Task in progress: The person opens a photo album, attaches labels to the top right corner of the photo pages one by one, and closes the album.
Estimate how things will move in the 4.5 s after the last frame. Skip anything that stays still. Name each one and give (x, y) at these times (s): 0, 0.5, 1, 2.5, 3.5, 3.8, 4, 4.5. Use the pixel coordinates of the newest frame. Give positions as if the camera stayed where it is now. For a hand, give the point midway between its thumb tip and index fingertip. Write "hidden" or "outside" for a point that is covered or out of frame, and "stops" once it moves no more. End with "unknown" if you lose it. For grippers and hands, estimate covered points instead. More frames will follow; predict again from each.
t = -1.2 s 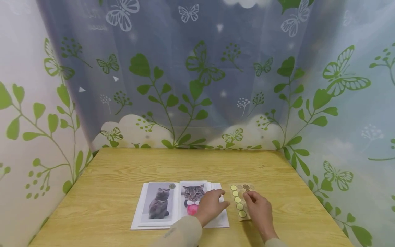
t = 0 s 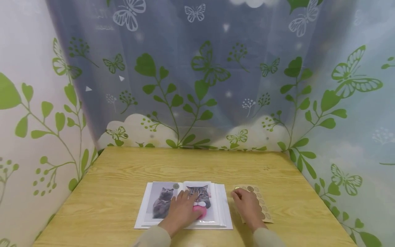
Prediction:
round gold sticker: (233, 192) (222, 190) (216, 184) (207, 186) hidden hidden hidden hidden
right hand: (230, 190) (222, 185) (217, 180) (206, 183) (204, 188) stops

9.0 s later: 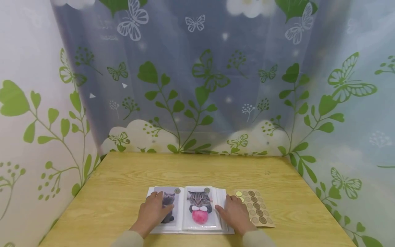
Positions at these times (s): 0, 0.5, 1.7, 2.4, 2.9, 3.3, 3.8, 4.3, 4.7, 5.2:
left hand: (168, 196) (156, 198) (152, 208) (153, 204) (150, 202) (149, 199) (149, 198) (151, 197) (149, 194) (150, 197)

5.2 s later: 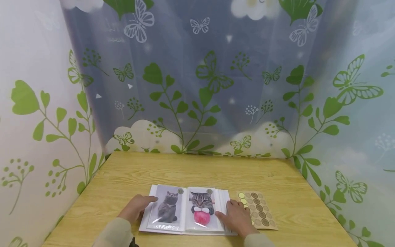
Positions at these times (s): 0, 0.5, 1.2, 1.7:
white photo album: (186, 210) (187, 209) (191, 207) (195, 206)
left hand: (153, 197) (159, 190) (177, 175) (201, 182)
right hand: (221, 203) (221, 203) (212, 201) (212, 202)

